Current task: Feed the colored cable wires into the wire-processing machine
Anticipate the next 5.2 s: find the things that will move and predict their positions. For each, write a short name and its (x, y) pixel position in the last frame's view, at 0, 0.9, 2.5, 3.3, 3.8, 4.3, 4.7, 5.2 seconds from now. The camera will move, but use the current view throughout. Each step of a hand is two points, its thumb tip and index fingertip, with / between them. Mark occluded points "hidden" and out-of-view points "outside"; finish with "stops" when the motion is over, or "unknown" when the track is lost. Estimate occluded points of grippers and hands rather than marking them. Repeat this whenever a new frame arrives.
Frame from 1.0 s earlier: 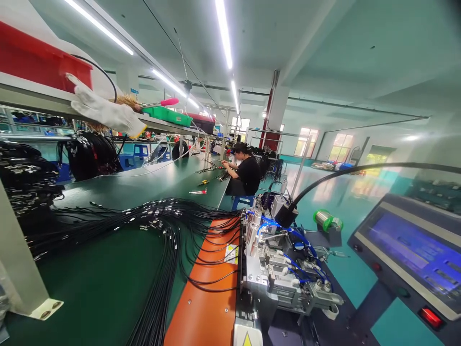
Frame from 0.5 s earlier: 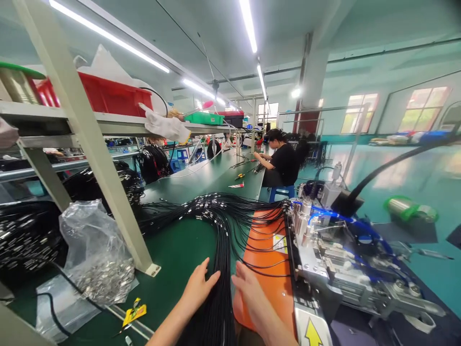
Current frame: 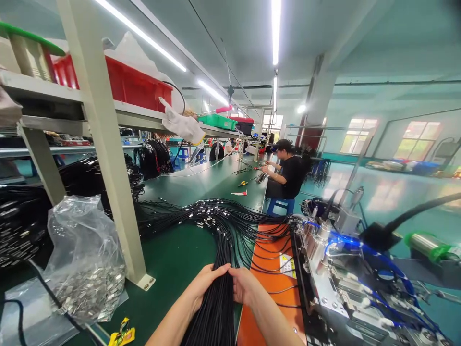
bunch of black cables with colored wire ends: (225, 286) (247, 300) (285, 291) (270, 306) (286, 285) (287, 287) (285, 288) (283, 290)
left hand: (228, 266)/(231, 270) (230, 268)/(233, 269) outside outside (341, 335)/outside (337, 336)/(333, 345) (334, 335)/outside (333, 332)/outside

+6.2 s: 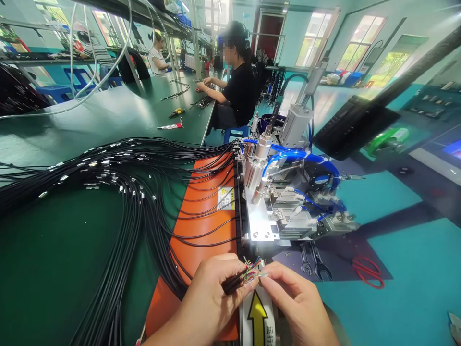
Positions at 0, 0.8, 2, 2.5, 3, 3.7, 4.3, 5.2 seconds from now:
left hand: (257, 276)/(257, 288) (256, 302)/(255, 303) (239, 266)/(248, 275) (246, 269)/(264, 264) (228, 266)/(250, 255) (237, 260)/(234, 274) (238, 270)/(254, 270) (247, 270)/(246, 276)
right hand: (259, 277)/(255, 287) (267, 283)/(261, 284) (272, 264)/(269, 271) (270, 261)/(270, 273) (267, 259)/(271, 272) (273, 252)/(271, 268) (271, 275)/(264, 285) (254, 270)/(248, 276)

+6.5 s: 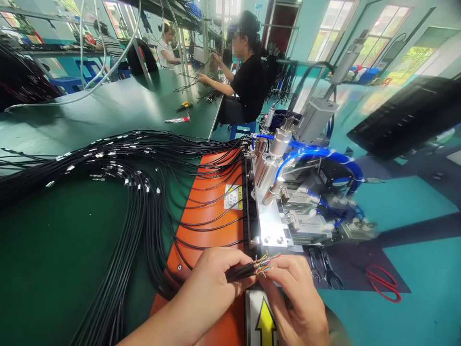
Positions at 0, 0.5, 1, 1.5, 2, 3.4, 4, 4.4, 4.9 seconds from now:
bunch of black cables with colored wire ends: (163, 284) (164, 284) (167, 284) (166, 284) (167, 283) (170, 274) stops
left hand: (250, 279)/(255, 285) (256, 276)/(256, 287) (244, 285)/(261, 293) (236, 290)/(256, 290) (242, 290)/(258, 295) (245, 270)/(271, 268) (243, 267)/(273, 267) (246, 267)/(273, 268) (252, 266)/(272, 268)
right hand: (265, 276)/(257, 275) (265, 275)/(260, 288) (265, 278)/(262, 289) (265, 281)/(262, 290) (269, 280)/(258, 287) (281, 267)/(278, 278) (283, 264)/(280, 275) (282, 264)/(280, 276) (279, 268)/(278, 278)

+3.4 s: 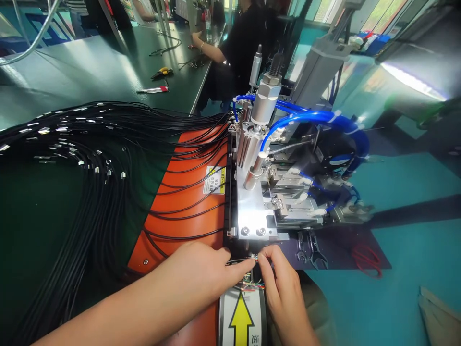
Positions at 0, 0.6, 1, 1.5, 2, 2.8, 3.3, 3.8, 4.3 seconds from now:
bunch of black cables with colored wire ends: (122, 277) (121, 277) (119, 277) (119, 276) (123, 278) (124, 275) (119, 283) (125, 287) (120, 291)
left hand: (220, 264)/(250, 260) (218, 261)/(252, 259) (221, 261)/(253, 259) (227, 260)/(252, 260) (206, 264)/(221, 277) (211, 259)/(214, 273) (217, 265)/(232, 265) (238, 310)/(240, 316) (226, 308)/(239, 310)
right hand: (262, 258)/(258, 269) (264, 255)/(260, 267) (263, 255)/(259, 268) (260, 259)/(258, 269) (257, 253)/(262, 272) (257, 251)/(265, 269) (265, 278)/(260, 275) (254, 298)/(249, 314) (252, 302)/(254, 316)

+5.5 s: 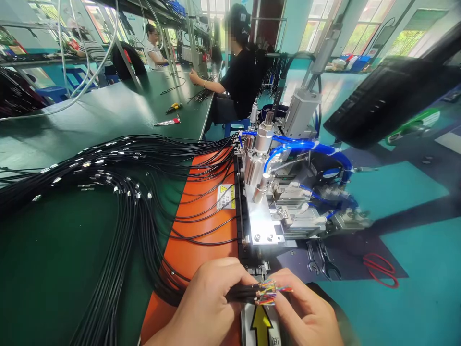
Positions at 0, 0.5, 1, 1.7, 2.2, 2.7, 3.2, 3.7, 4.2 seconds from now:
left hand: (233, 299)/(256, 301) (237, 300)/(257, 299) (250, 271)/(243, 294) (251, 292)/(256, 296) (236, 299)/(253, 295) (245, 270)/(245, 281) (242, 271)/(266, 269) (249, 267)/(265, 269) (244, 271)/(256, 264)
right hand: (267, 288)/(263, 301) (262, 287)/(262, 298) (253, 293)/(244, 289) (264, 283)/(257, 292) (264, 288)/(257, 296) (279, 265)/(273, 273) (275, 265)/(272, 274) (274, 266)/(272, 276) (270, 261)/(277, 275)

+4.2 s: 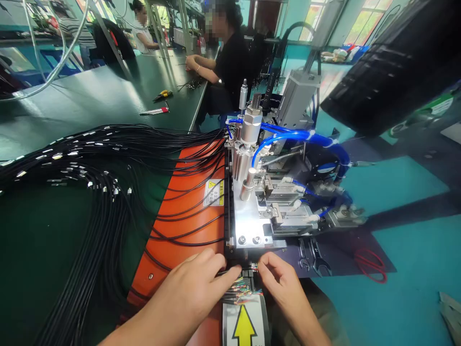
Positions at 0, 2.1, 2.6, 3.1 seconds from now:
bunch of black cables with colored wire ends: (124, 296) hidden hidden (114, 317)

